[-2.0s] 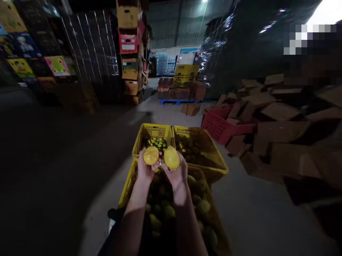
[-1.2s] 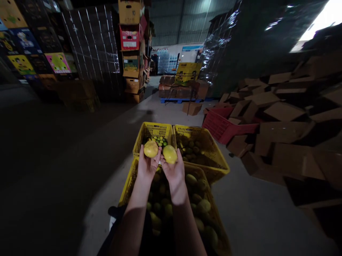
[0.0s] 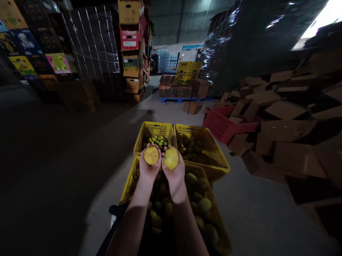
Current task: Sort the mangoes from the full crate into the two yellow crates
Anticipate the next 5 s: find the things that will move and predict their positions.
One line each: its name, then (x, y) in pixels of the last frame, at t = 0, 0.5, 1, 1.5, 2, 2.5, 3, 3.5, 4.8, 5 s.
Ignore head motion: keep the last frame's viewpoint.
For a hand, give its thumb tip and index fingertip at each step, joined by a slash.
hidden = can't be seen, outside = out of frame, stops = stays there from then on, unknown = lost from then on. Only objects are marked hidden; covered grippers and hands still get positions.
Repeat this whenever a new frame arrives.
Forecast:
golden yellow mango: (151, 156) (150, 153) (153, 155) (153, 157) (152, 158) (152, 157) (152, 157) (153, 161) (154, 165) (154, 164)
greenish-yellow mango: (172, 159) (171, 159) (172, 162) (174, 167) (177, 167) (177, 168) (176, 168) (177, 167) (175, 171) (175, 171)
left hand: (147, 148)/(148, 144) (145, 148)/(152, 146) (148, 148)/(155, 152) (149, 151)/(157, 151) (147, 154)/(154, 151) (147, 153)/(154, 149) (147, 151)/(152, 149) (151, 151)/(155, 150) (154, 152)/(159, 156) (154, 152)/(159, 155)
right hand: (174, 149)/(172, 148) (174, 150)/(173, 150) (176, 154)/(174, 154) (176, 157)/(173, 159) (179, 159)/(177, 159) (179, 162)/(175, 158) (180, 162)/(179, 161) (179, 154)/(174, 157) (175, 158)/(172, 162) (175, 157)/(172, 161)

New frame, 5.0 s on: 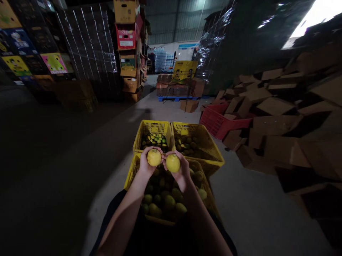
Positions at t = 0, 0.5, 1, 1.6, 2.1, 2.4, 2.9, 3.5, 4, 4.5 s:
golden yellow mango: (154, 158) (154, 150) (154, 151) (151, 152) (153, 151) (153, 151) (153, 156) (154, 152) stops
greenish-yellow mango: (173, 163) (172, 158) (172, 158) (172, 158) (170, 155) (171, 155) (175, 160) (176, 158) (171, 160) (170, 160)
left hand: (153, 147)/(158, 149) (150, 146)/(155, 142) (150, 148)/(157, 144) (148, 147)/(154, 141) (148, 148)/(153, 143) stops
right hand: (173, 151)/(170, 154) (175, 150)/(170, 149) (173, 150)/(169, 149) (173, 150)/(169, 150) (175, 151)/(173, 151) (176, 150)/(173, 150) (178, 149)/(173, 148) (180, 149)/(176, 151) (174, 153)/(172, 155) (173, 150)/(169, 152)

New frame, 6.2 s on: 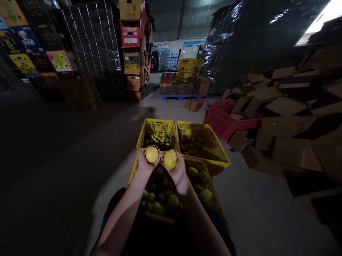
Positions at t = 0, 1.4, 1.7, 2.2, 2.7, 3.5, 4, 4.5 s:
golden yellow mango: (152, 154) (153, 154) (153, 155) (150, 149) (135, 151) (146, 174) (201, 136) hidden
greenish-yellow mango: (170, 159) (171, 159) (170, 159) (162, 157) (155, 155) hidden hidden hidden
left hand: (149, 148)/(152, 144) (151, 144)/(154, 144) (151, 145)/(154, 145) (147, 145)/(153, 143) (133, 148)/(138, 144) (144, 169)/(148, 169) (183, 130)/(184, 134) (154, 184)/(150, 189)

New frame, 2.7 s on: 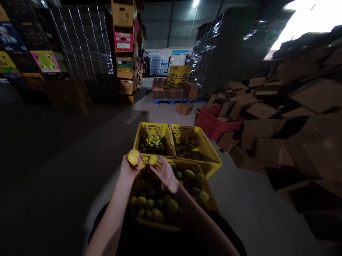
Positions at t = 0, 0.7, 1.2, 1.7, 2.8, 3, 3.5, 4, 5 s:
golden yellow mango: (134, 157) (145, 181) (197, 140) hidden hidden hidden hidden hidden hidden
small yellow mango: hidden hidden hidden hidden (195, 173) (194, 171) (190, 162) (185, 152) (174, 150)
large green mango: hidden hidden hidden hidden hidden hidden (157, 184) (158, 174) (159, 144)
left hand: (132, 154)/(136, 150) (143, 175)/(147, 175) (180, 134)/(181, 139) (153, 191)/(149, 196) (161, 186)/(158, 183) (163, 179)/(160, 179) (157, 169)/(157, 170) unknown
right hand: (162, 160)/(164, 155) (183, 159)/(179, 155) (213, 162)/(209, 156) (224, 171)/(220, 165) (193, 162)/(192, 165) (196, 161)/(193, 163) unknown

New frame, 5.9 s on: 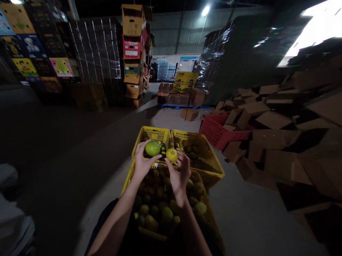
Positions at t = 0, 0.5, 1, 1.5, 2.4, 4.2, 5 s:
large green mango: (153, 149) (155, 148) (156, 152) (153, 147) (156, 148) (156, 155) (154, 153)
left hand: (161, 155)/(152, 141) (159, 151)/(154, 143) (147, 143)/(161, 154) (160, 150)/(150, 141) (154, 148)/(155, 146) (150, 146)/(160, 155) (149, 146)/(158, 152)

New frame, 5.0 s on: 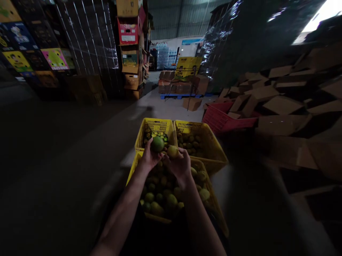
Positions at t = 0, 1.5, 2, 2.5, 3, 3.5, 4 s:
large green mango: (158, 144) (146, 144) (129, 146) (133, 148) (151, 162) (186, 153) hidden
left hand: (152, 138)/(162, 144) (142, 140)/(150, 137) (126, 144)/(133, 141) (131, 145)/(138, 143) (151, 155)/(155, 158) (183, 137)/(183, 139) (160, 175)/(158, 177)

